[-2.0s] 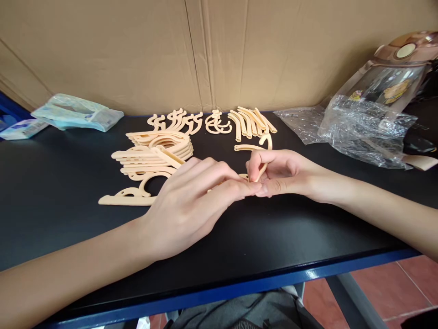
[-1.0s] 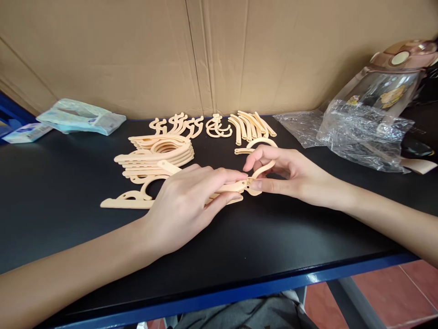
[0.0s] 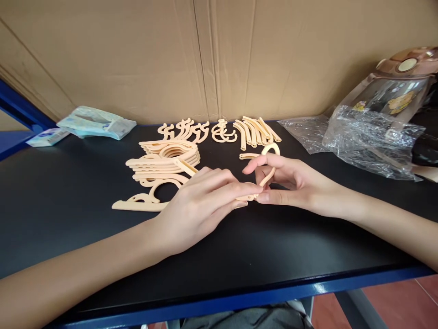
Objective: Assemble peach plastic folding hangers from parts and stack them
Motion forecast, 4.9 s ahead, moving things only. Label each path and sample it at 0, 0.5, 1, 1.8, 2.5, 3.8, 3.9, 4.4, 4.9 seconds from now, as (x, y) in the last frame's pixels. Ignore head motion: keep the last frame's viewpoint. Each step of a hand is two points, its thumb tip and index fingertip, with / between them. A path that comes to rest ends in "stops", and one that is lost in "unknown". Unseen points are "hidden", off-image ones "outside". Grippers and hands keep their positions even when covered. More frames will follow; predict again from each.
peach plastic hanger hook: (276, 153) (274, 154) (278, 151) (257, 134) (214, 137) (240, 143) (241, 142) (243, 145) (245, 157)
peach curved hanger arm: (192, 170) (188, 169) (187, 171) (222, 181) (210, 173) (206, 206) (208, 203) (215, 200) (240, 207)
peach curved hanger arm: (251, 155) (251, 155) (251, 155) (251, 155) (261, 157) (258, 182) (258, 182) (266, 183) (262, 158)
left hand: (241, 199)/(259, 191) (242, 196)/(257, 196) (242, 195)/(253, 188) (233, 182)/(241, 169) (230, 168)/(224, 166) (242, 176)/(249, 183) (242, 177)/(249, 179) (242, 182)/(245, 198) (250, 203)/(248, 227)
right hand: (255, 199)/(245, 176) (253, 199)/(243, 176) (252, 196)/(242, 173) (260, 182)/(249, 144) (267, 158)/(265, 164) (257, 186)/(258, 187) (256, 186)/(258, 188) (256, 185)/(262, 189) (259, 184)/(253, 164)

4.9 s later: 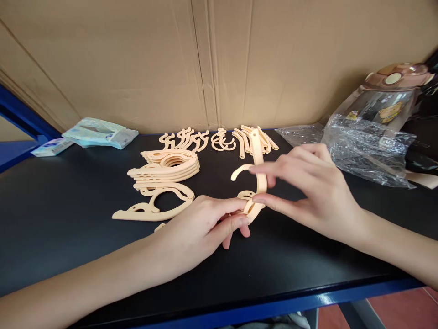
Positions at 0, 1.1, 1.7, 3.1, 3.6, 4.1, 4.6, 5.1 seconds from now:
peach plastic hanger hook: (244, 168) (248, 175) (249, 170) (251, 176) (250, 172) (249, 172) (247, 172) (245, 169)
peach curved hanger arm: (240, 218) (250, 187) (257, 188) (258, 181) (248, 178) (249, 178) (252, 188) (253, 195)
peach curved hanger arm: (259, 169) (248, 164) (243, 163) (258, 172) (249, 168) (246, 169) stops
peach notched hanger extension: (245, 195) (245, 195) (245, 195) (232, 183) (215, 172) (214, 180) (212, 190) (217, 197)
left hand: (249, 213)/(248, 237) (233, 171)/(240, 179) (233, 176)/(237, 182) (202, 190)/(235, 175) (216, 175)/(204, 191) (212, 175)/(206, 189) (233, 187)/(208, 203) (230, 200)/(211, 214)
right hand: (257, 195)/(251, 174) (273, 174)/(253, 155) (256, 194)/(248, 161) (262, 185)/(267, 187) (259, 182)/(259, 184) (262, 182)/(260, 181) (264, 194)/(261, 191) (263, 202)/(261, 199)

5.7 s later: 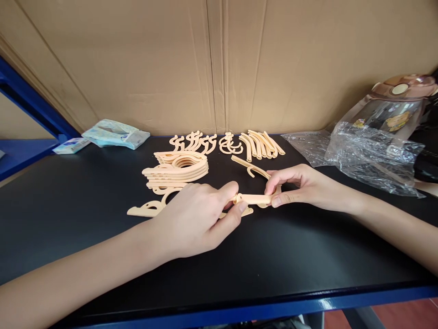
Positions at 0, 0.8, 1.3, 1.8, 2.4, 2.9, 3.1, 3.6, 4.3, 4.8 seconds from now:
peach plastic hanger hook: (253, 170) (249, 173) (241, 171) (232, 179) (242, 181) (248, 182) (248, 178) (250, 176) (242, 184) (240, 186)
peach curved hanger arm: (261, 199) (258, 205) (257, 226) (257, 269) (254, 217) (253, 189) (253, 185) (253, 187) (243, 206) (235, 179)
peach curved hanger arm: (254, 167) (251, 171) (244, 170) (235, 176) (247, 186) (255, 180) (255, 175) (254, 175) (247, 184) (249, 198)
peach notched hanger extension: (233, 199) (231, 215) (237, 244) (250, 239) (239, 215) (231, 188) (233, 181) (232, 177) (237, 177) (241, 177)
peach notched hanger extension: (248, 210) (248, 210) (248, 210) (248, 210) (248, 210) (248, 210) (248, 210) (258, 226) (264, 238) (264, 238)
left hand: (241, 204)/(224, 214) (246, 213)/(229, 217) (266, 256)/(235, 242) (277, 281)/(257, 235) (255, 224)/(246, 200) (237, 193)/(228, 191) (229, 188)/(228, 183) (255, 233)/(249, 222) (248, 207)/(243, 192) (252, 219)/(245, 194)
right hand: (269, 206)/(268, 203) (270, 206)/(270, 196) (267, 223)/(250, 189) (270, 236)/(242, 191) (266, 223)/(247, 188) (263, 196)/(255, 174) (264, 190)/(256, 170) (262, 196)/(253, 174) (259, 206)/(248, 187) (258, 208)/(246, 197)

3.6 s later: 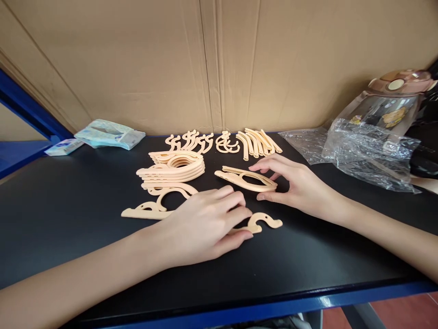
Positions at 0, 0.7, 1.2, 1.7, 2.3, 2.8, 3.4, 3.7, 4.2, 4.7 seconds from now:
peach plastic hanger hook: (246, 175) (238, 183) (236, 186) (235, 188) (238, 190) (234, 192) hidden hidden hidden hidden
peach curved hanger arm: (249, 186) (239, 206) (231, 179) (226, 173) (234, 180) (232, 179) (227, 176) (220, 178) (224, 177) (224, 176)
peach curved hanger arm: (250, 174) (243, 183) (245, 198) (241, 212) (244, 205) (244, 209) (244, 219) (251, 219) (245, 204) (247, 201)
peach notched hanger extension: (229, 176) (234, 177) (238, 177) (231, 174) (243, 181) (243, 182) (239, 174) stops
peach notched hanger extension: (254, 226) (260, 238) (260, 238) (259, 238) (280, 185) (289, 182) (272, 192) (271, 190) (267, 190) (272, 194)
left hand: (251, 233)/(246, 221) (244, 207)/(239, 191) (248, 219)/(242, 193) (232, 196)/(230, 191) (208, 200)/(244, 197) (233, 208)/(240, 206) (245, 223)/(252, 193) (247, 222)/(244, 224) (248, 209)/(237, 210) (246, 204)/(236, 209)
right hand: (258, 195)/(250, 173) (255, 206)/(244, 186) (254, 207)/(242, 197) (264, 253)/(261, 226) (285, 178)/(278, 189) (274, 186)/(278, 190) (270, 190)/(287, 200) (267, 192)/(276, 198) (264, 195)/(269, 203) (270, 200)/(282, 209)

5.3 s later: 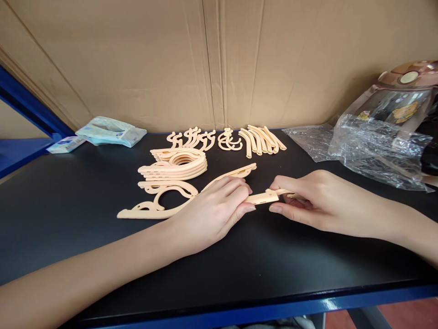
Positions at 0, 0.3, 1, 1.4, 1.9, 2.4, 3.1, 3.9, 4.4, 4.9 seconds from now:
peach plastic hanger hook: hidden hidden hidden hidden hidden hidden hidden hidden (251, 182) (267, 190)
peach curved hanger arm: (231, 173) (231, 174) (232, 174) (231, 176) (231, 176) (227, 173) (222, 174) (211, 168) (240, 197) (255, 213)
peach curved hanger arm: (256, 199) (256, 202) (256, 202) (256, 205) (256, 206) (256, 209) (256, 214) (254, 210) (274, 194) (287, 205)
peach notched hanger extension: (244, 173) (244, 173) (247, 174) (246, 176) (245, 177) (242, 174) (235, 170) (217, 165) (219, 169) (249, 189)
peach notched hanger extension: (282, 192) (276, 194) (290, 199) (289, 204) (289, 205) (286, 198) (277, 198) (257, 202) (290, 174) (270, 176)
left hand: (252, 203)/(249, 209) (253, 204)/(252, 209) (251, 205)/(254, 208) (252, 208)/(249, 215) (251, 209)/(247, 215) (248, 212)/(248, 216) (254, 219)/(261, 196) (262, 228)/(252, 176) (234, 207)/(256, 180) (241, 202)/(252, 184)
right hand: (272, 208)/(285, 208) (274, 206)/(286, 209) (270, 211)/(291, 207) (269, 221)/(290, 207) (269, 221)/(286, 204) (267, 218)/(263, 188) (274, 202)/(263, 198) (274, 218)/(274, 218) (298, 179)/(283, 188) (283, 183)/(278, 192)

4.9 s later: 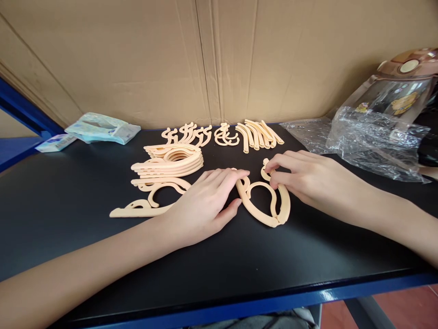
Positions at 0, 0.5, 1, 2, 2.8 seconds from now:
peach plastic hanger hook: (264, 186) (264, 188) (256, 190) (172, 142) (175, 150)
peach curved hanger arm: (252, 208) (262, 215) (262, 220) (174, 153) (177, 163)
peach curved hanger arm: (285, 199) (278, 192) (267, 189) (175, 135) (176, 145)
peach notched hanger extension: (246, 185) (249, 196) (236, 204) (154, 152) (154, 161)
peach notched hanger extension: (267, 171) (257, 176) (243, 189) (154, 140) (156, 150)
left hand: (238, 198)/(249, 180) (246, 206)/(249, 197) (254, 223)/(252, 188) (168, 150)/(162, 124) (165, 163)/(167, 137)
right hand: (280, 177)/(275, 187) (273, 177)/(273, 182) (268, 191)/(259, 192) (268, 185)/(259, 175) (268, 186)/(258, 177)

